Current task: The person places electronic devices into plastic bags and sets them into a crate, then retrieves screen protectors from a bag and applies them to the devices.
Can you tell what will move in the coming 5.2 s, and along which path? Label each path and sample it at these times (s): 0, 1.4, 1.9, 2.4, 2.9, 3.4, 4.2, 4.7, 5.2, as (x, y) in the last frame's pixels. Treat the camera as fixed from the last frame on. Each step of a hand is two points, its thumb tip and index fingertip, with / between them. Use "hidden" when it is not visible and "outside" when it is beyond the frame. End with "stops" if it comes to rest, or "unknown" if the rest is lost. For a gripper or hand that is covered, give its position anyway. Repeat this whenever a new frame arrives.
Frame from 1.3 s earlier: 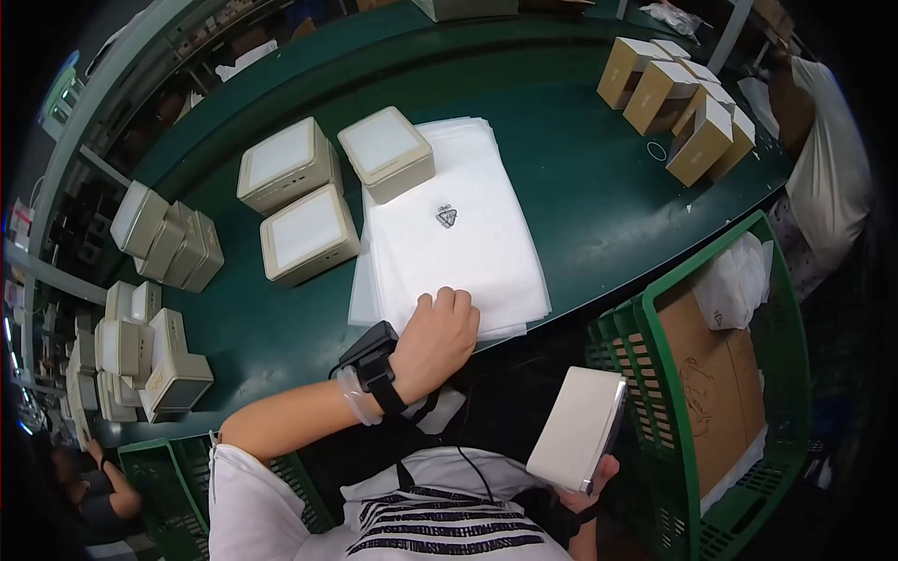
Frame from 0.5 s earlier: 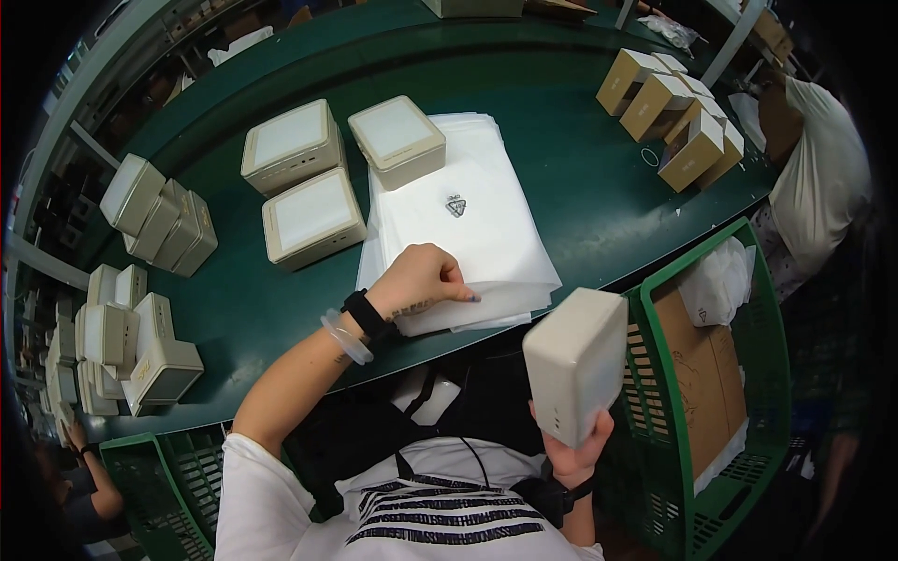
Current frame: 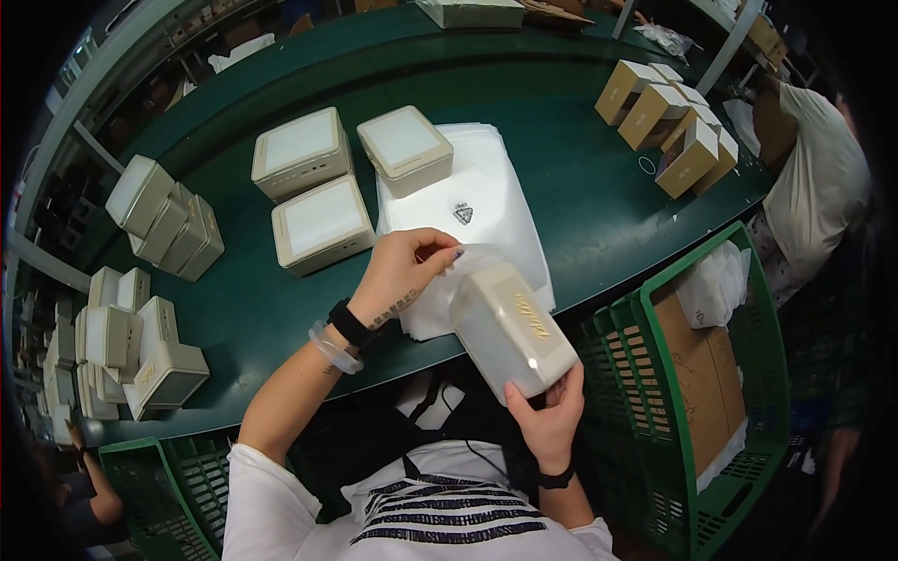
beige device with white screen: (512, 330) (446, 267) (386, 261) (605, 467) (701, 309) hidden hidden hidden hidden
beige device with white screen: (139, 195) (139, 195) (139, 195) (139, 195) (139, 195) (139, 195) (477, 411) (550, 426) (569, 364)
translucent white plastic bag: (463, 231) (486, 311) (422, 251) (565, 472) (704, 305) (702, 304) stops
left hand: (456, 257)/(453, 257) (329, 278)/(315, 190) (366, 328)/(340, 272) (593, 463)/(626, 424) (529, 431)/(548, 390) (124, 188)/(75, 201) (386, 513)/(414, 453) (468, 321)/(465, 315) (481, 302)/(460, 303)
right hand: (507, 387)/(548, 343) (515, 341)/(525, 307) (608, 335)/(576, 303) (592, 509)/(628, 421) (692, 318)/(712, 276) (695, 248)/(710, 211) (525, 410)/(484, 401) (586, 449)/(562, 420) (599, 395)/(597, 366)

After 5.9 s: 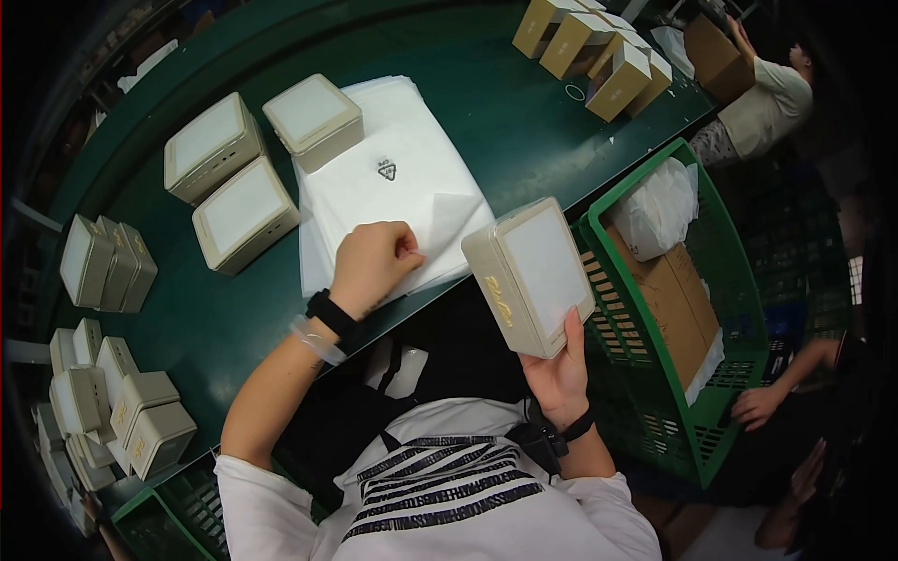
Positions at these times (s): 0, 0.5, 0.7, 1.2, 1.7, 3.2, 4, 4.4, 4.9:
beige device with white screen: (529, 278) (482, 273) (465, 281) (459, 238) (449, 232) (675, 204) hidden hidden hidden
beige device with white screen: (86, 261) (86, 261) (86, 261) (86, 261) (86, 261) (86, 261) (86, 261) (63, 283) (207, 335)
translucent white plastic bag: (396, 189) (392, 181) (398, 186) (387, 181) (393, 174) (686, 195) hidden hidden hidden
left hand: (415, 257)/(408, 251) (407, 243)/(406, 240) (383, 219)/(385, 215) (380, 223)/(389, 208) (399, 224)/(409, 207) (486, 354)/(484, 294) (42, 369)/(29, 373) (48, 317)/(36, 340) outside/(361, 545)
right hand: (573, 308)/(546, 288) (514, 311)/(510, 282) (478, 326)/(511, 281) (496, 237)/(481, 233) (449, 228)/(449, 211) (702, 236)/(708, 190) (634, 172)/(641, 135) (377, 450)/(353, 395) (471, 428)/(445, 390)

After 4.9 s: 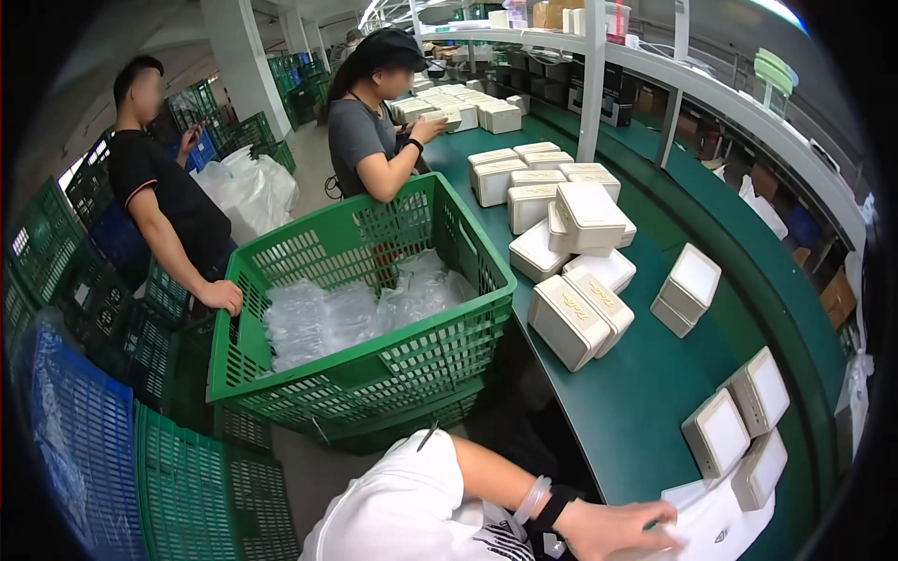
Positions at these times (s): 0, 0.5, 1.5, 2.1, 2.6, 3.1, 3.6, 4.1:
beige device with white screen: (686, 418) outside outside outside outside outside (727, 534) (721, 471)
translucent white plastic bag: (718, 526) (718, 526) (719, 528) (724, 522) (735, 514) (732, 517) (709, 552) (736, 513)
left hand: outside/(675, 556) (652, 560)/(660, 538) (689, 550)/(689, 543) (719, 533)/(716, 532) (730, 534)/(734, 534) (735, 536)/(741, 536) outside (739, 489)/(746, 460)
right hand: outside outside outside outside outside outside outside/(710, 560) outside

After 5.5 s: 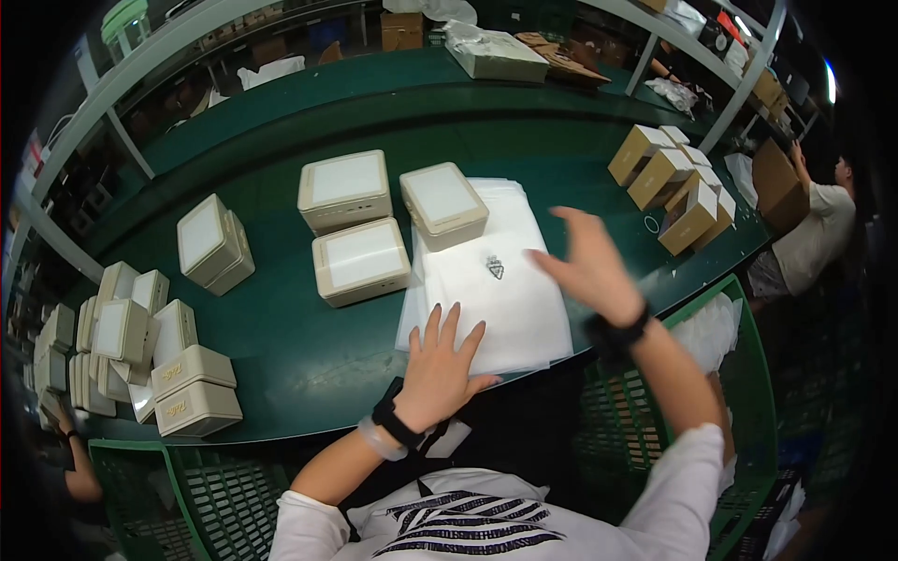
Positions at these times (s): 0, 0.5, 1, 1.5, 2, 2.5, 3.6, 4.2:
beige device with white screen: (361, 261) (361, 261) (357, 263) (549, 430) (637, 438) (584, 391) (562, 369) (543, 366)
beige device with white screen: (443, 205) (438, 187) (451, 189) stops
left hand: (495, 382)/(485, 330) (457, 373)/(447, 324) (314, 261)/(306, 261) (441, 396)/(439, 373) (513, 365)/(510, 362) (519, 348)/(505, 346) (491, 325)/(489, 325) (490, 296)/(491, 291)
right hand: (543, 258)/(565, 210) (416, 219)/(438, 175) (355, 241)/(371, 216) (578, 445)/(555, 417) (647, 476)/(633, 445) (609, 435)/(592, 404) (570, 405)/(565, 387) (544, 408)/(571, 384)

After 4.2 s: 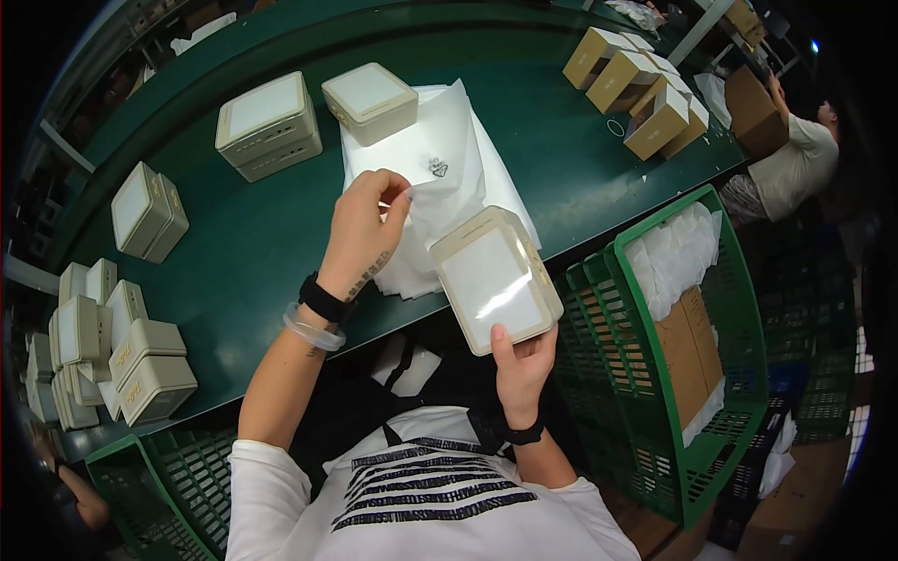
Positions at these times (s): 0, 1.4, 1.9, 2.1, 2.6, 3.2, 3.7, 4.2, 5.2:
beige device with white screen: (495, 280) (450, 186) (385, 236) (439, 261) (730, 271) hidden hidden hidden hidden
beige device with white screen: (264, 118) (264, 118) (264, 118) (264, 118) (264, 118) (264, 118) (325, 126) (580, 366) (482, 269)
translucent white plastic bag: (438, 189) (474, 215) (477, 235) (510, 234) (746, 265) hidden hidden (655, 273) (655, 273)
left hand: (411, 199)/(413, 194) (568, 342)/(576, 323) (398, 262)/(357, 210) (465, 321)/(431, 242) (645, 325)/(656, 277) (401, 197)/(373, 130) (270, 169)/(269, 64) (465, 271)/(453, 258) (439, 195)/(440, 188)
right hand: (496, 330)/(527, 298) (478, 270)/(483, 247) (599, 279)/(598, 251) (639, 345)/(596, 278) (752, 310)/(763, 276) (666, 277)/(664, 263) (470, 269)/(468, 219) (609, 392)/(590, 358) (489, 305)/(521, 268)

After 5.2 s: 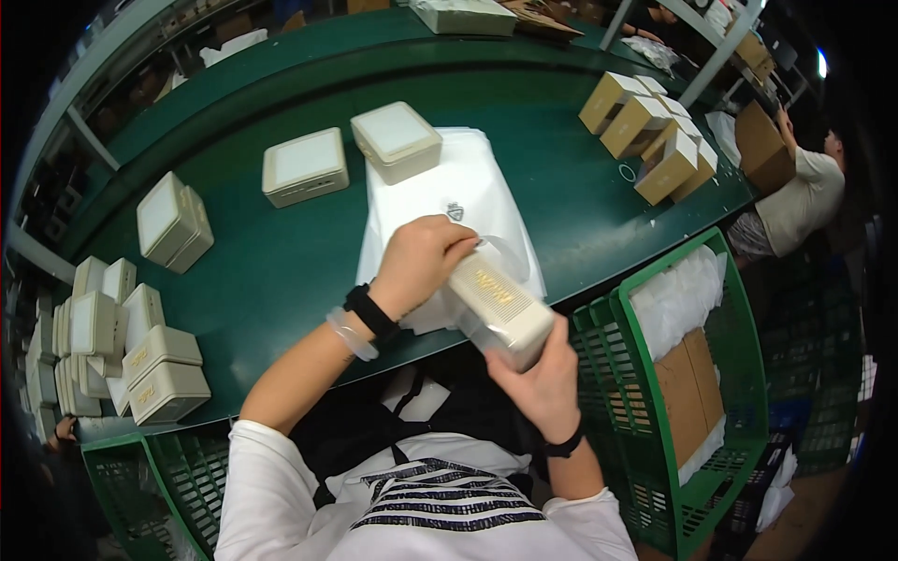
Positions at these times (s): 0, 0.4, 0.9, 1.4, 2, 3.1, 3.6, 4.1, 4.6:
beige device with white screen: (497, 309) (543, 295) (537, 279) (478, 219) (342, 253) hidden hidden hidden hidden
beige device with white screen: (305, 167) (305, 167) (305, 167) (305, 167) (305, 167) (305, 167) (318, 161) (529, 412) (590, 358)
translucent white plastic bag: (456, 227) (441, 230) (440, 240) (490, 219) (447, 254) (720, 319) stops
left hand: (461, 241)/(462, 235) (462, 284)/(467, 274) (487, 334)/(499, 325) (537, 355)/(544, 336) (434, 318)/(366, 243) (385, 260)/(371, 209) (310, 197)/(311, 125) (478, 339)/(478, 299) (477, 291)/(469, 285)
right hand: (500, 344)/(531, 312) (537, 338)/(517, 321) (512, 313)/(496, 298) (505, 277)/(504, 254) (588, 303)/(586, 265) (724, 343)/(738, 325) (687, 378)/(688, 349) (548, 442)/(547, 405) (610, 395)/(602, 362)

